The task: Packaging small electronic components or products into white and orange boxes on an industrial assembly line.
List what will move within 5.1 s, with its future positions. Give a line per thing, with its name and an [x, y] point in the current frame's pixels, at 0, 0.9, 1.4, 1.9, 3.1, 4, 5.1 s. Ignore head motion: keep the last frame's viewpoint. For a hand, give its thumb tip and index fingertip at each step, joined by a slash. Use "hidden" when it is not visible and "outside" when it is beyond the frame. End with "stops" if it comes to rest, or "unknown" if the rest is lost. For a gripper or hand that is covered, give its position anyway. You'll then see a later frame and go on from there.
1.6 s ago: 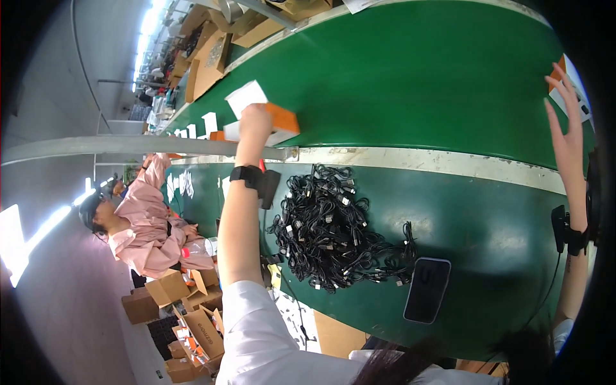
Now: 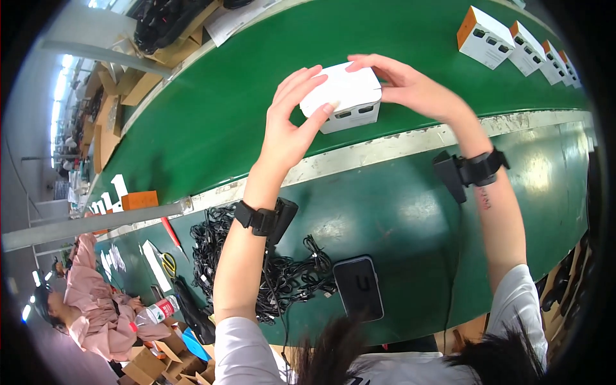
white and orange box: [342, 96] [399, 68] hidden hidden [493, 51] stops
white and orange box: [137, 199] [137, 199] [137, 199] [160, 183] [348, 72] [409, 71] [505, 42]
left hand: [326, 105]/[328, 79] [268, 120]/[253, 92] [173, 155]/[145, 152] [141, 180]/[137, 178] [283, 98]/[256, 78] [353, 98]/[353, 70] [418, 61]/[414, 22]
right hand: [375, 95]/[349, 67] [427, 76]/[416, 55] unknown

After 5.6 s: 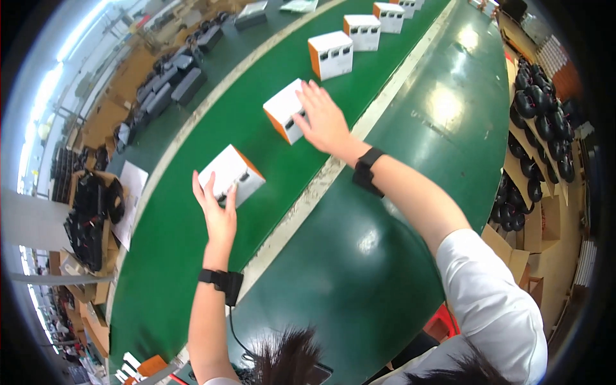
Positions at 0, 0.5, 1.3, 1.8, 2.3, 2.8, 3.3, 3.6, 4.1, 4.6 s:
white and orange box: [290, 111] [295, 77] stops
white and orange box: [231, 178] [280, 98] [190, 157] stops
white and orange box: [149, 367] [149, 367] [144, 364] [154, 341] [161, 282] [169, 269] [173, 263] [178, 256] [174, 253] [175, 244]
left hand: [234, 188]/[215, 171] [274, 141]/[254, 126] [155, 349]/[142, 353] [146, 333]/[148, 333] [184, 249]/[170, 241] [186, 268]/[170, 259] [186, 256]/[182, 249] [192, 248]/[191, 244] [201, 247]/[197, 245] [191, 242]/[184, 237]
right hand: [295, 116]/[300, 91] [359, 175]/[360, 149] [379, 158]/[390, 163] [390, 153]/[394, 153] [294, 216]/[283, 202] [197, 260]/[187, 250] [201, 247]/[194, 240] [206, 241]/[198, 234] [211, 234]/[205, 228] [215, 223]/[214, 218]

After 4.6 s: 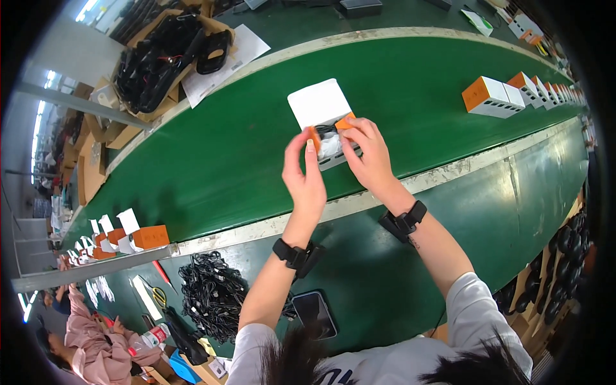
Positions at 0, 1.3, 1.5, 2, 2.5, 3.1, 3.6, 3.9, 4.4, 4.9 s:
white and orange box: [329, 140] [393, 114] [409, 111] [393, 120] [444, 94] [470, 105] stops
white and orange box: [146, 237] [146, 237] [146, 237] [146, 237] [163, 243] [284, 166] [289, 157] [300, 157] [317, 154] [347, 144]
left hand: [311, 143]/[303, 133] [354, 142]/[356, 121] [363, 146]/[368, 127] [364, 150]/[360, 125] [173, 224]/[165, 225] [282, 165]/[272, 148] [277, 160]/[270, 148] [289, 166]/[263, 137] [305, 171]/[306, 148] [328, 176]/[324, 150]
right hand: [342, 141]/[343, 135] [382, 132]/[375, 118] [387, 136]/[382, 122] [405, 127]/[405, 98] [466, 101]/[468, 84] [303, 156]/[294, 140] [303, 154]/[313, 111] [316, 155]/[306, 139] [333, 168]/[323, 159] [357, 163]/[352, 139]

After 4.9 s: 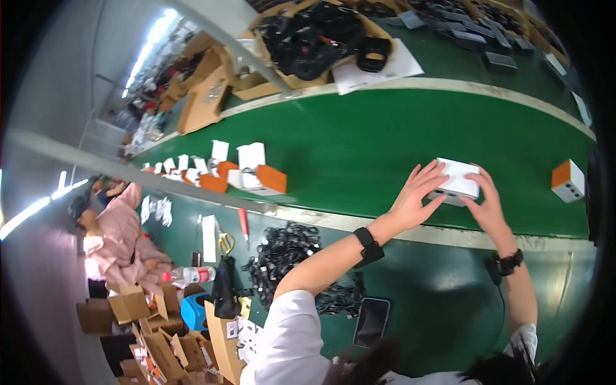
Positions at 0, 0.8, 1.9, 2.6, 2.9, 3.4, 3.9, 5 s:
white and orange box: [454, 182] [545, 152] stops
white and orange box: [264, 179] [333, 174] [426, 183] [439, 183] [444, 186] [453, 193] [471, 196] [525, 226]
left hand: [442, 200]/[448, 178] [350, 163]/[342, 162] [418, 194]/[425, 168] [441, 194]/[441, 173] [446, 194]/[445, 176] [452, 210]/[458, 196] [457, 210]/[470, 181] [412, 307]/[412, 289]
right hand: [464, 200]/[468, 178] [456, 180]/[457, 162] [443, 192]/[437, 168] [466, 181]/[462, 167] [474, 180]/[469, 165] [475, 191]/[473, 177] [476, 197]/[480, 168] [475, 322]/[490, 315]

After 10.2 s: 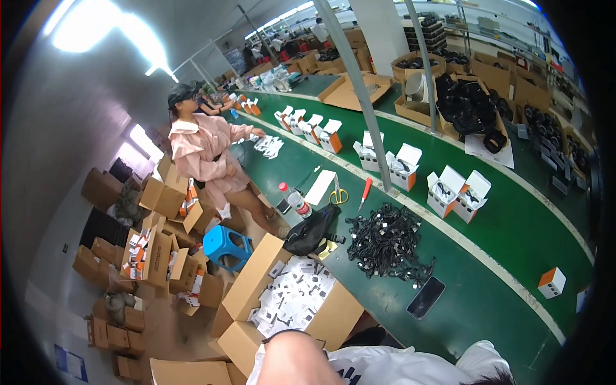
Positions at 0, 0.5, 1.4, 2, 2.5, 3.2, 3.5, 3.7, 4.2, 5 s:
white and orange box: [469, 202] [469, 202] [504, 213] [513, 227] [517, 236] [521, 237] [524, 239] [540, 252] [554, 248] [554, 248]
white and orange box: [442, 197] [442, 197] [442, 197] [442, 197] [442, 197] [442, 197] [442, 197] [442, 197] [492, 227] [499, 233]
left hand: outside [437, 257]/[435, 250] [485, 228]/[484, 210] [498, 241]/[501, 221] [507, 250]/[510, 235] [507, 261]/[515, 253] [504, 261]/[514, 248] [492, 235]/[493, 215] [482, 233]/[483, 226] [488, 234]/[495, 217]

